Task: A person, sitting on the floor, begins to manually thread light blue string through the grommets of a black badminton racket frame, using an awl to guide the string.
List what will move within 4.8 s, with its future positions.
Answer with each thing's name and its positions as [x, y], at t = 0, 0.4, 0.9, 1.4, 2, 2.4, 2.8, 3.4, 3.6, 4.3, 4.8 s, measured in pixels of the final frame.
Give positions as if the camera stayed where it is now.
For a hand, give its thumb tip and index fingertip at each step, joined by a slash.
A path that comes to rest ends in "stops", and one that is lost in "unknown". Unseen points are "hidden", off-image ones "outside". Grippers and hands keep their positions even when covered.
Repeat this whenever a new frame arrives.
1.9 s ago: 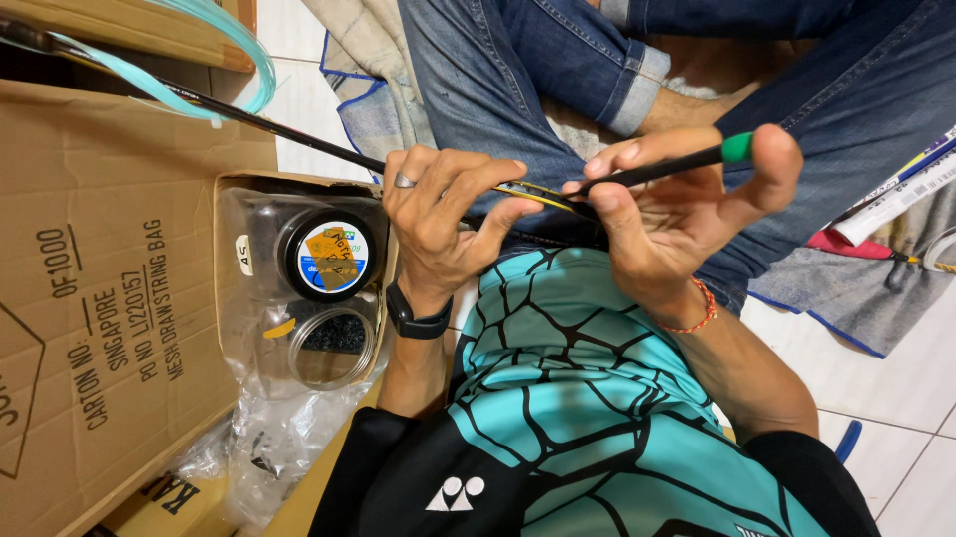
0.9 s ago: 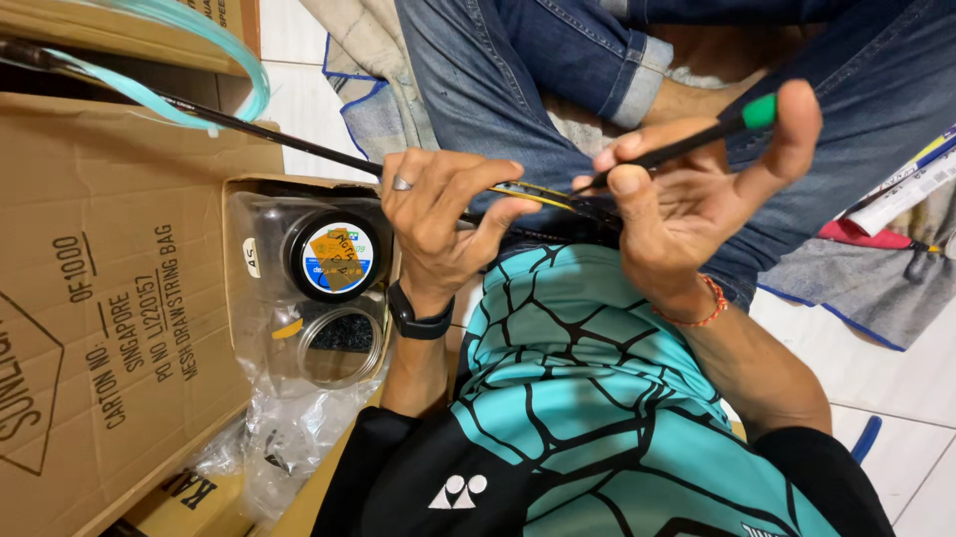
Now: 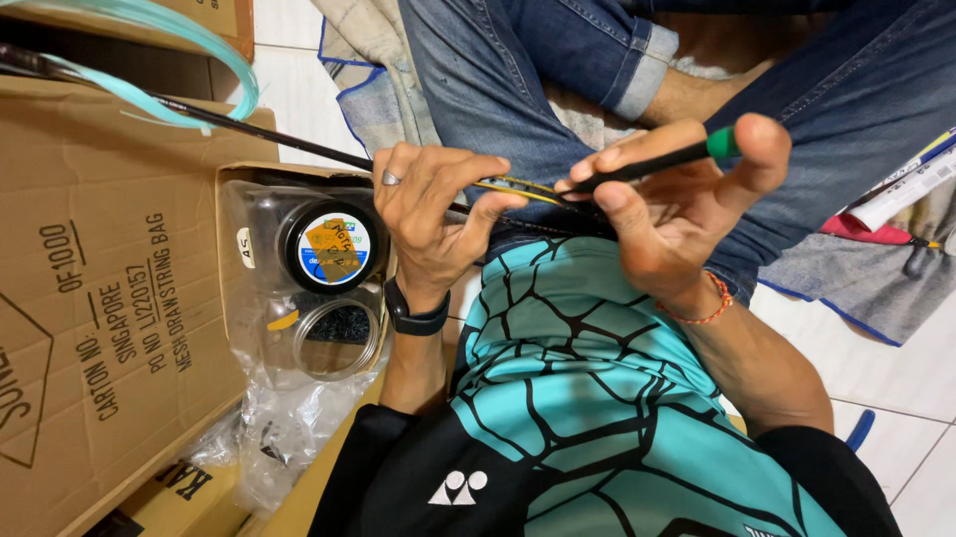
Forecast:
black awl with green cap: [654, 164] [657, 144] [661, 163] [642, 168] [669, 163] [662, 173] [639, 169] [680, 167] [675, 168] [641, 153] [671, 144]
left hand: [520, 198]/[503, 170] [527, 200]/[506, 177] [526, 210]/[499, 183] [520, 208]/[494, 185] [521, 207]/[492, 184] [520, 206]/[491, 184] [510, 203]/[486, 184] [518, 204]/[485, 183] [516, 204]/[484, 182] [501, 190]/[477, 176] [507, 182]/[477, 173]
right hand: [607, 178]/[751, 126] [615, 176]/[763, 86] [608, 181]/[769, 129] [598, 187]/[735, 130] [617, 180]/[780, 131] [611, 190]/[769, 148] [602, 188]/[719, 128] [631, 178]/[800, 140] [624, 183]/[792, 142] [609, 176]/[738, 107] [624, 160]/[783, 103]

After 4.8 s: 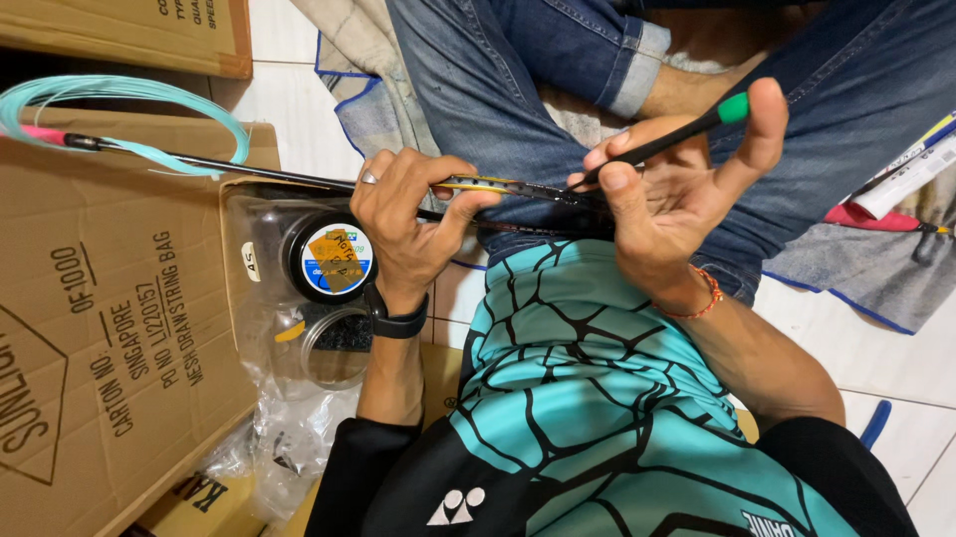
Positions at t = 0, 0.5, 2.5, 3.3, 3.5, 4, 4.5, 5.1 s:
black badminton racket with pink grip: [344, 185] [347, 185] [357, 184] [359, 183] [359, 181] [358, 184] [363, 187] [378, 187]
black awl with green cap: [660, 143] [650, 150] [617, 117] [650, 154] [649, 162] [640, 165] [623, 172] [654, 149]
right hand: [615, 160]/[769, 98] [602, 171]/[758, 113] [586, 151]/[703, 55] [605, 176]/[762, 121] [599, 179]/[752, 134] [585, 184]/[720, 131] [589, 201]/[671, 144] [618, 177]/[762, 94]

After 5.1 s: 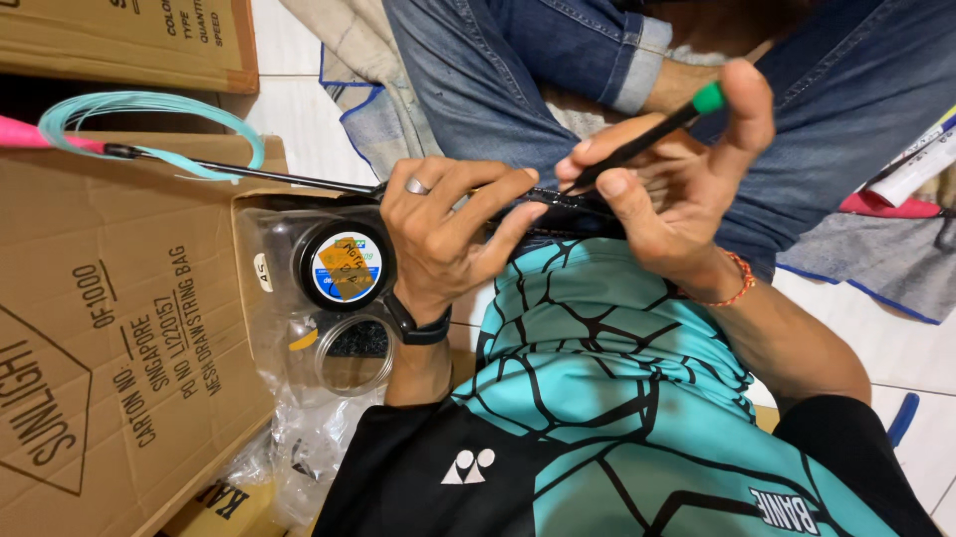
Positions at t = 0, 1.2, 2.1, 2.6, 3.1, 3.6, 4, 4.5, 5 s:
black badminton racket with pink grip: [370, 191] [372, 189] [375, 189] [390, 190] stops
black awl with green cap: [644, 142] [620, 166] [630, 141] [677, 142] [666, 160] [652, 147] [701, 158] [686, 168] [656, 162]
left hand: [544, 199]/[530, 180] [541, 204]/[509, 187] [548, 199]/[517, 181] [564, 195]/[528, 175] [561, 198]/[526, 177] [557, 203]/[523, 183] [559, 199]/[522, 178] [556, 203]/[519, 182] [544, 204]/[509, 185]
right hand: [611, 172]/[749, 81] [593, 188]/[681, 130] [604, 168]/[717, 69] [635, 164]/[787, 87] [617, 184]/[761, 114] [630, 174]/[721, 87] [650, 166]/[822, 116] [640, 189]/[792, 135] [629, 186]/[724, 118]

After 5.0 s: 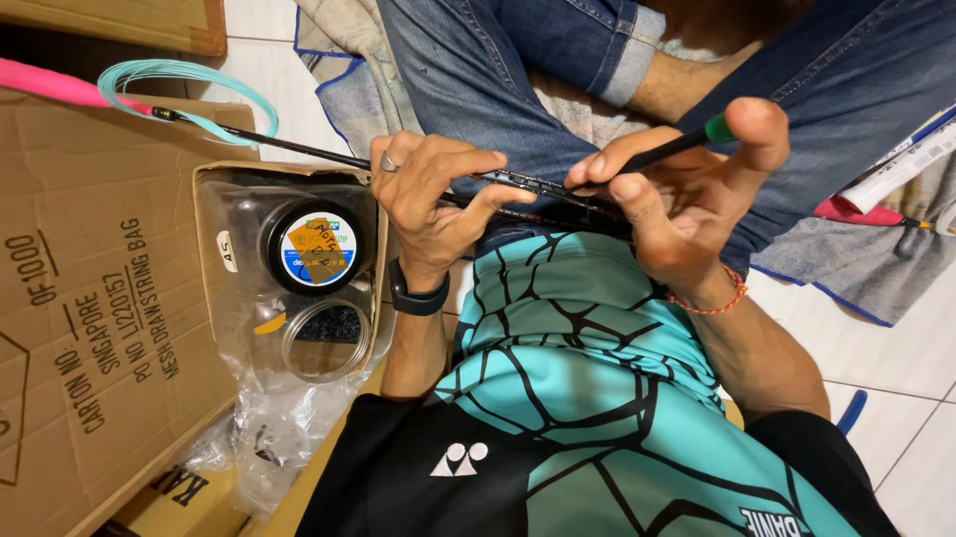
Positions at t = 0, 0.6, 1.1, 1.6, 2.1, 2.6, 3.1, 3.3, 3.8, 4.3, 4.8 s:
black awl with green cap: [654, 155] [676, 144] [671, 158] [657, 155] [699, 159] [683, 175] [661, 179] [655, 171] [704, 175] [679, 184] [646, 176]
left hand: [533, 193]/[497, 170] [570, 192]/[540, 166] [568, 192]/[539, 167] [557, 193]/[532, 175] [561, 192]/[532, 169] [557, 196]/[529, 173] [540, 191]/[524, 175] [539, 192]/[523, 176] [538, 195]/[515, 170] [538, 198]/[514, 172] [526, 195]/[507, 175]
right hand: [623, 179]/[731, 112] [626, 158]/[789, 97] [619, 175]/[779, 127] [623, 179]/[738, 110] [649, 165]/[822, 133] [632, 182]/[798, 154] [625, 190]/[749, 149] [627, 188]/[728, 141] [656, 187]/[829, 154] [630, 199]/[784, 170] [618, 195]/[710, 145]

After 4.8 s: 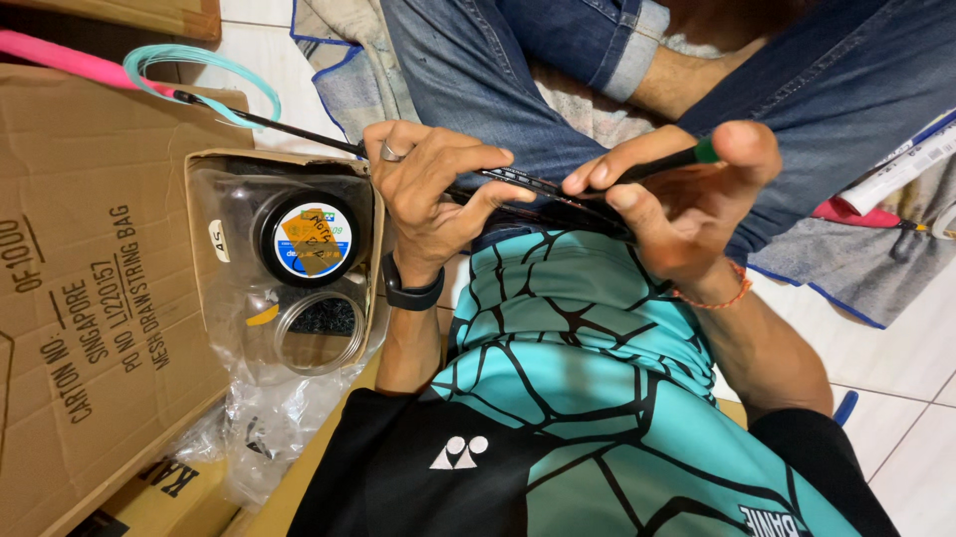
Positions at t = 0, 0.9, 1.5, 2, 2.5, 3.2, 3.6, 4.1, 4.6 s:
black awl with green cap: [651, 167] [661, 165] [624, 128] [647, 157] [684, 178] [657, 192] [654, 175] [688, 186] [667, 196]
left hand: [526, 185]/[506, 165] [524, 184]/[497, 160] [518, 198]/[492, 171] [558, 204]/[500, 162] [577, 203]/[529, 170] [575, 206]/[530, 181] [572, 207]/[530, 179] [573, 205]/[529, 178] [569, 212]/[527, 184]
right hand: [620, 186]/[720, 134] [617, 194]/[775, 131] [605, 169]/[678, 69] [615, 190]/[739, 97] [626, 182]/[797, 150] [619, 203]/[745, 165] [622, 199]/[741, 131] [634, 191]/[794, 158] [634, 209]/[749, 170]

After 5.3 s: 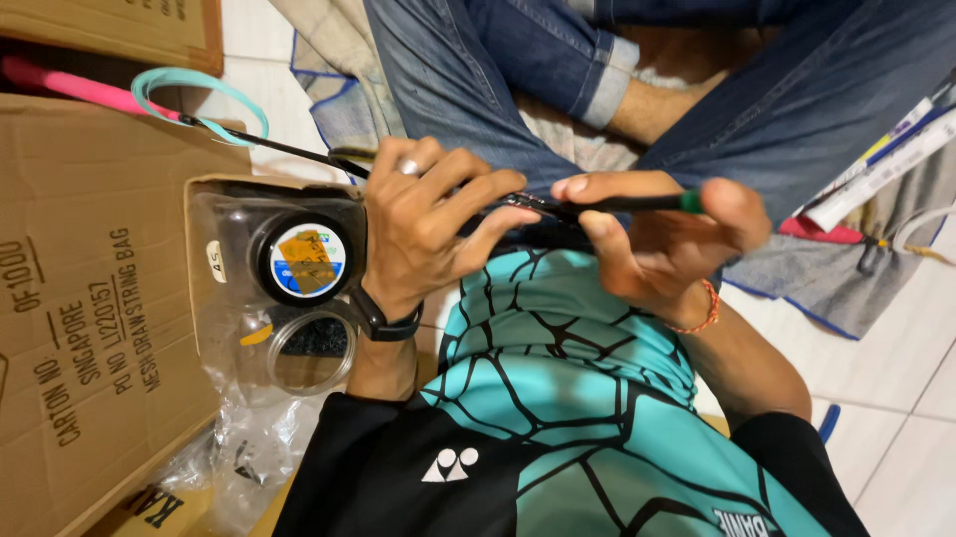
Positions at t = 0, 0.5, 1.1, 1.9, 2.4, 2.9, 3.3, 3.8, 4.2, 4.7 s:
black badminton racket with pink grip: [347, 167] [314, 101] [367, 50] [376, 44] [387, 30] [369, 18] [406, 43] [402, 32] [361, 84] [343, 92]
black awl with green cap: [630, 203] [621, 175] [601, 133] [599, 135] [621, 115] [617, 82] [649, 118] [638, 148] [781, 107] [693, 99]
left hand: [545, 205]/[517, 182] [517, 143]/[523, 117] [564, 98]/[582, 71] [570, 94]/[594, 54] [588, 81]/[617, 42] [577, 59]/[599, 16] [606, 89]/[636, 51] [606, 67]/[631, 34] [549, 107]/[580, 94] [560, 109]/[567, 78]
right hand: [603, 214]/[708, 193] [599, 180]/[679, 197] [607, 144]/[584, 127] [604, 141]/[576, 145] [632, 112]/[618, 131] [613, 89]/[615, 82] [648, 132]/[632, 126] [659, 165]/[643, 122] [756, 119]/[743, 91] [687, 100]/[878, 82]

